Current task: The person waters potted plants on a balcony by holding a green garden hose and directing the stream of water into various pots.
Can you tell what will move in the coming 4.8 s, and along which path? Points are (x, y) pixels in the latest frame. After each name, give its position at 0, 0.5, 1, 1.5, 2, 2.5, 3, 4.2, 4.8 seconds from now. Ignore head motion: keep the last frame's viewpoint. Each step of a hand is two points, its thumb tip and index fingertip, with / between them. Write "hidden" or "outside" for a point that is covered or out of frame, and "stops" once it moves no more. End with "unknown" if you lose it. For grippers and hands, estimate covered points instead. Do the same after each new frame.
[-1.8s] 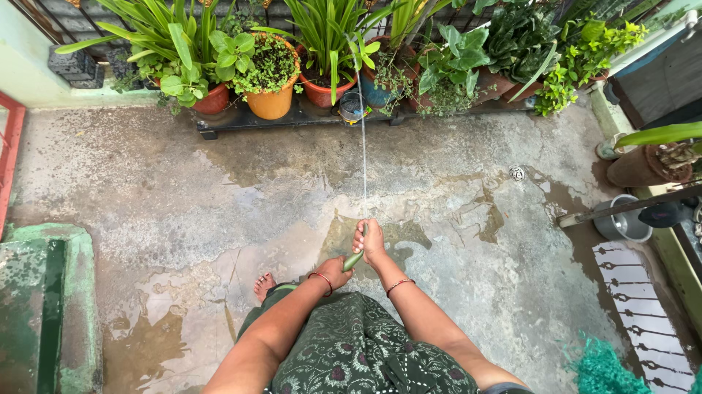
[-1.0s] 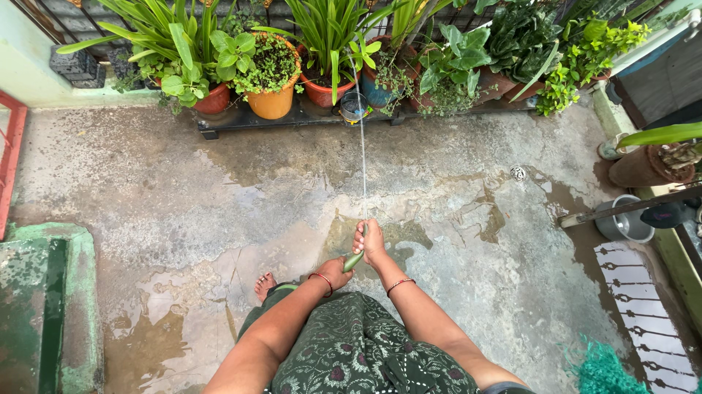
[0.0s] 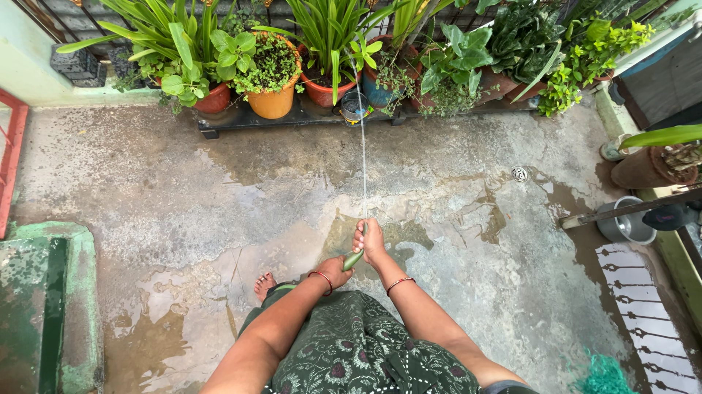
green garden hose: (352, 259) (351, 260) (351, 259) (351, 257) (351, 257) (351, 254) (350, 251) (350, 250) (349, 244)
left hand: (353, 271)/(346, 264) (353, 269)/(346, 263) (353, 268)/(346, 262) (353, 267)/(347, 261) (352, 266)/(346, 260) (352, 264)/(346, 259) (352, 258)/(345, 254) (351, 259)/(344, 254) (351, 251)/(343, 248)
right hand: (366, 220)/(362, 229) (366, 219)/(361, 228) (366, 218)/(361, 228) (366, 218)/(360, 227) (366, 217)/(360, 227) (367, 215)/(360, 225) (366, 210)/(359, 220) (364, 209)/(359, 218) (366, 203)/(359, 213)

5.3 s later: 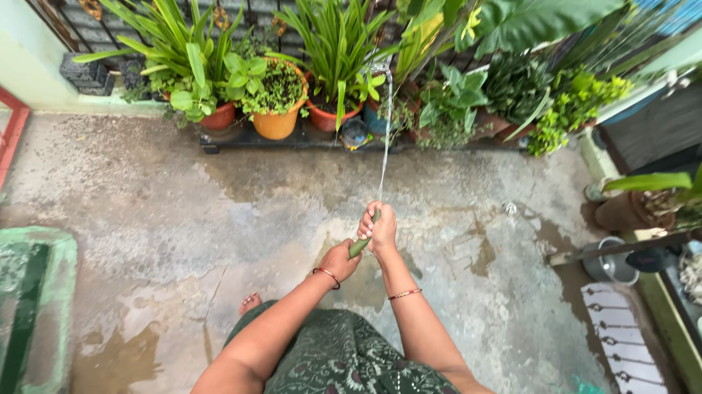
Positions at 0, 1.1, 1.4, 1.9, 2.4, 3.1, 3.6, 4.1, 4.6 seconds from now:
green garden hose: (359, 246) (351, 274) (349, 271) stops
left hand: (360, 254)/(353, 251) (353, 286)/(344, 286) (351, 280)/(343, 280) stops
right hand: (380, 203)/(373, 213) (364, 232)/(359, 240) stops

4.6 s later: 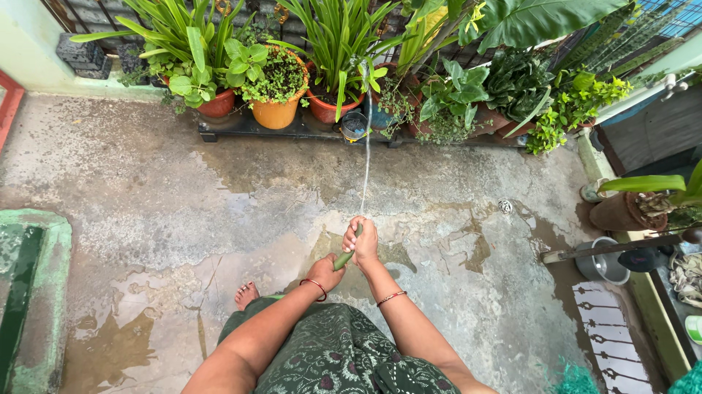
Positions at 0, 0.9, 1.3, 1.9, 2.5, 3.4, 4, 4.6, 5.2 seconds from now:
right hand: (363, 219)/(355, 227) (357, 220)/(351, 229) (352, 222)/(347, 230) (352, 223)/(346, 232) (348, 223)/(343, 233) (346, 223)/(340, 231) (350, 226)/(345, 235) stops

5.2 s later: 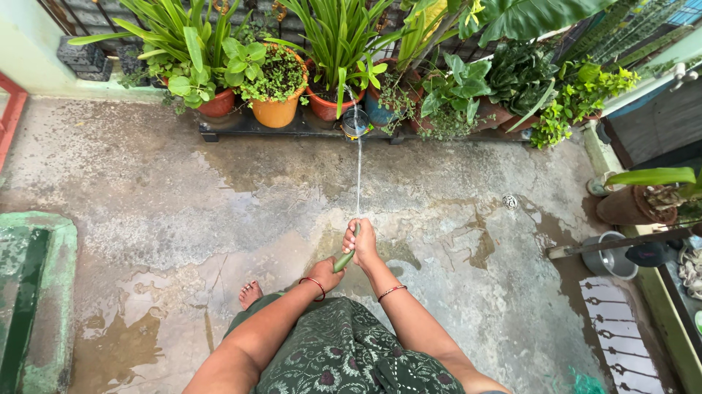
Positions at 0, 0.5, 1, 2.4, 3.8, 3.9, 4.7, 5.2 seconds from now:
green garden hose: (343, 262) (333, 259) (331, 261) (322, 256) (329, 261) stops
left hand: (344, 270)/(337, 269) (337, 267)/(328, 267) (334, 269)/(327, 267) (326, 265)/(318, 265) (332, 270)/(324, 269) stops
right hand: (359, 219)/(354, 228) (341, 215)/(336, 227) (339, 217)/(334, 227) (325, 213)/(321, 224) (338, 218)/(333, 228) stops

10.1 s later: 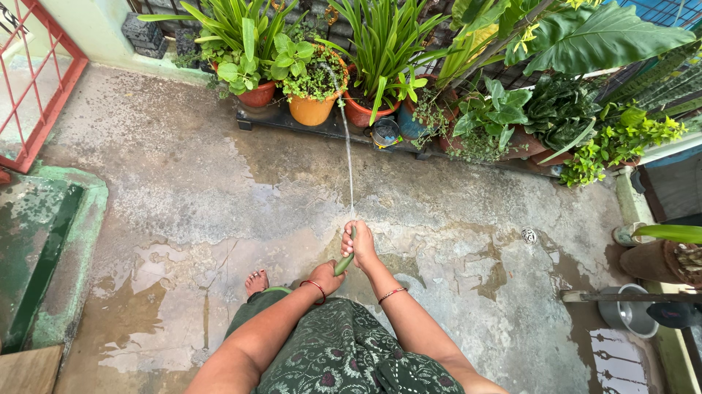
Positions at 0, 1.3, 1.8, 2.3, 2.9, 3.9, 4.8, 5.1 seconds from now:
green garden hose: (343, 264) (343, 266) (342, 267) (343, 267) (345, 270) (334, 266) (330, 261) (329, 261)
right hand: (355, 222)/(350, 232) (354, 225)/(348, 234) (352, 225)/(347, 235) (354, 226)/(348, 235) (357, 228)/(352, 237) (341, 223)/(336, 234) (334, 218)/(329, 229) (334, 218)/(330, 229)

